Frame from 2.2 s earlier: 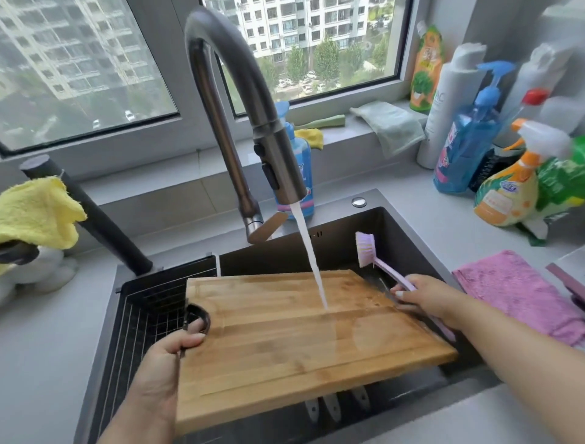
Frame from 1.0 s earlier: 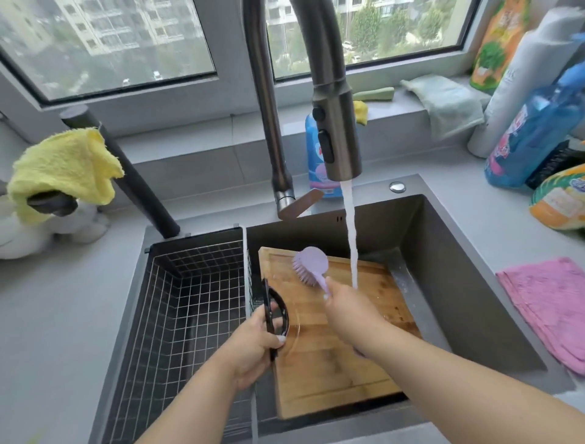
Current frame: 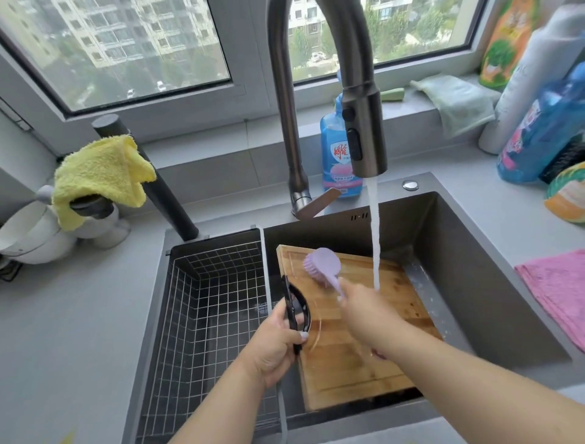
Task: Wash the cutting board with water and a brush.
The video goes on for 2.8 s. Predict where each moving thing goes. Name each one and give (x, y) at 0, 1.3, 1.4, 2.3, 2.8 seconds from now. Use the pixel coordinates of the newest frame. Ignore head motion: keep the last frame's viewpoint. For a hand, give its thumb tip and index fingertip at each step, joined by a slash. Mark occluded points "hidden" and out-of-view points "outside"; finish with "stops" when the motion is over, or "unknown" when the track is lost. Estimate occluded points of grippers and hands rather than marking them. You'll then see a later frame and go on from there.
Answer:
purple dish brush: (338, 287) (352, 318) (335, 344) (378, 357) (389, 317)
left hand: (306, 343)/(315, 299) (268, 285)/(299, 285) (267, 285)/(291, 287) (279, 285)/(309, 284) (283, 287)/(308, 284)
right hand: (345, 290)/(337, 280) (377, 323)/(361, 314) (361, 347)/(345, 339) (395, 346)/(379, 357) (411, 327)/(396, 322)

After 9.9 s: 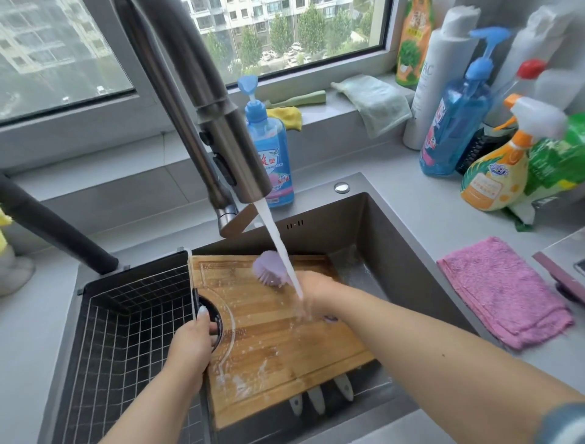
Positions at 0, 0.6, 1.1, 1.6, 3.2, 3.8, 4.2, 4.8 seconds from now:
purple dish brush: (291, 282) (279, 272) (347, 276) (318, 300) (332, 370) (279, 326) (268, 327) (249, 292)
right hand: (298, 303)/(287, 280) (292, 286)/(277, 269) (352, 283)/(344, 275) (340, 316)/(316, 291) (358, 402)/(342, 393) (288, 346)/(270, 319) (276, 351)/(256, 314) (252, 313)/(247, 282)

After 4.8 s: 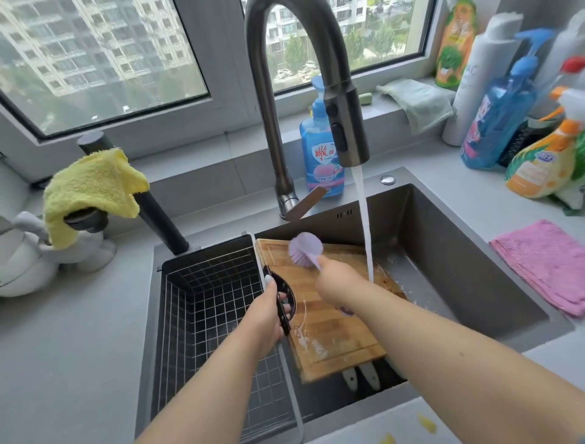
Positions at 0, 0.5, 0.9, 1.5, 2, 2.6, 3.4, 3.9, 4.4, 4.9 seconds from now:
wooden cutting board: (334, 304) (345, 298) (350, 295) (347, 300) stops
purple dish brush: (318, 265) (302, 264) (266, 292) (256, 301) stops
metal pull-out faucet spray head: (346, 128) (346, 128) (346, 128) (345, 132) (331, 209) (299, 208) (296, 195) (303, 182) (335, 172) (337, 184)
left hand: (270, 274)/(292, 298) (273, 270)/(290, 277) (274, 280)/(276, 289) (265, 289)/(275, 291) (266, 292)/(272, 294) (265, 294)/(266, 296) (265, 292)/(273, 295) (265, 293)/(272, 291) (266, 293)/(267, 299) (266, 294)/(270, 299)
right hand: (323, 281)/(313, 257) (311, 296)/(309, 281) (306, 304)/(305, 307) (319, 112)/(330, 109) (314, 199)/(315, 199) (282, 209)/(285, 195) (280, 204)/(287, 186) (286, 194)/(296, 176) (324, 188)/(327, 165) (325, 200)/(329, 181)

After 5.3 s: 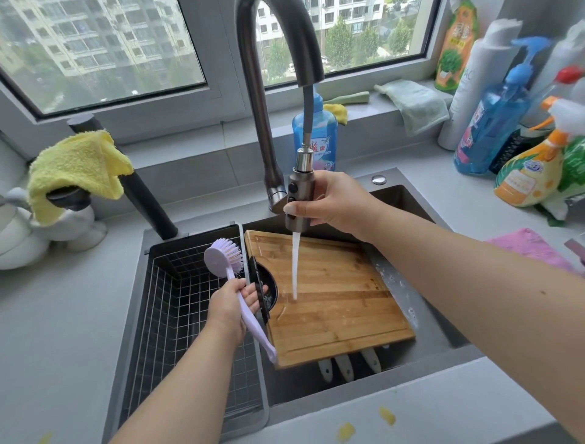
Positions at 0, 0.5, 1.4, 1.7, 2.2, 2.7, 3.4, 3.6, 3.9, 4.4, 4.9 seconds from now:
wooden cutting board: (324, 295) (322, 296) (324, 297) (324, 295) (325, 295) (326, 297) (329, 295) (330, 295) (332, 292) (344, 287) (338, 287)
purple dish brush: (237, 293) (237, 292) (236, 292) (236, 291) (236, 292) (236, 292) (238, 288) (240, 282) (248, 275) (274, 261) (276, 245)
metal pull-out faucet spray head: (299, 201) (302, 210) (292, 201) (289, 180) (300, 178) (319, 171) (318, 129) stops
left hand: (247, 282)/(249, 286) (246, 282)/(251, 284) (245, 282)/(252, 281) (245, 284)/(248, 287) (245, 284)/(254, 284) (247, 283)/(259, 285) (246, 281)/(253, 283) (248, 270)/(253, 279) (253, 255)/(260, 270) (298, 251)/(289, 256) (308, 239)/(284, 266)
right hand: (286, 210)/(289, 196) (287, 221)/(290, 205) (276, 213)/(282, 197) (274, 193)/(284, 174) (286, 192)/(295, 175) (305, 184)/(314, 156) (321, 102)/(316, 100) (379, 167)/(371, 185) (399, 251)/(399, 270) (406, 273)/(409, 287) (420, 260)/(396, 280)

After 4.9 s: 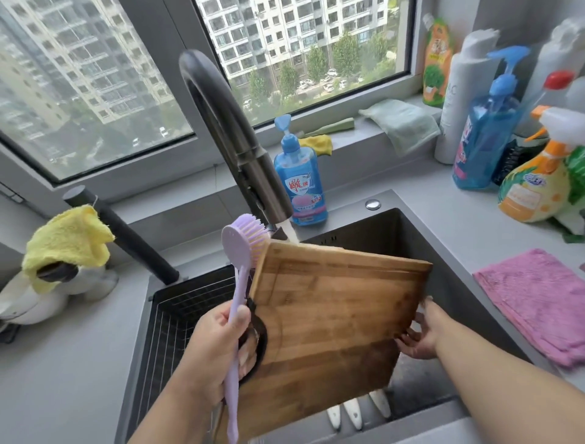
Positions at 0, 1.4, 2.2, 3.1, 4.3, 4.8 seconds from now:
wooden cutting board: (324, 331) (329, 341) (322, 350) (320, 355) stops
purple dish brush: (238, 307) (226, 325) (238, 336) (228, 354) stops
metal pull-out faucet spray head: (265, 189) (265, 189) (263, 190) (250, 277) (242, 238) (262, 270)
left hand: (259, 306)/(256, 322) (245, 345)/(245, 311) (257, 355)/(265, 332) (241, 366)/(254, 327) stops
right hand: (422, 289)/(399, 311) (396, 325)/(397, 322) (229, 167)/(244, 152) (223, 283)/(237, 260) (226, 249)/(234, 226) (246, 280)/(248, 260)

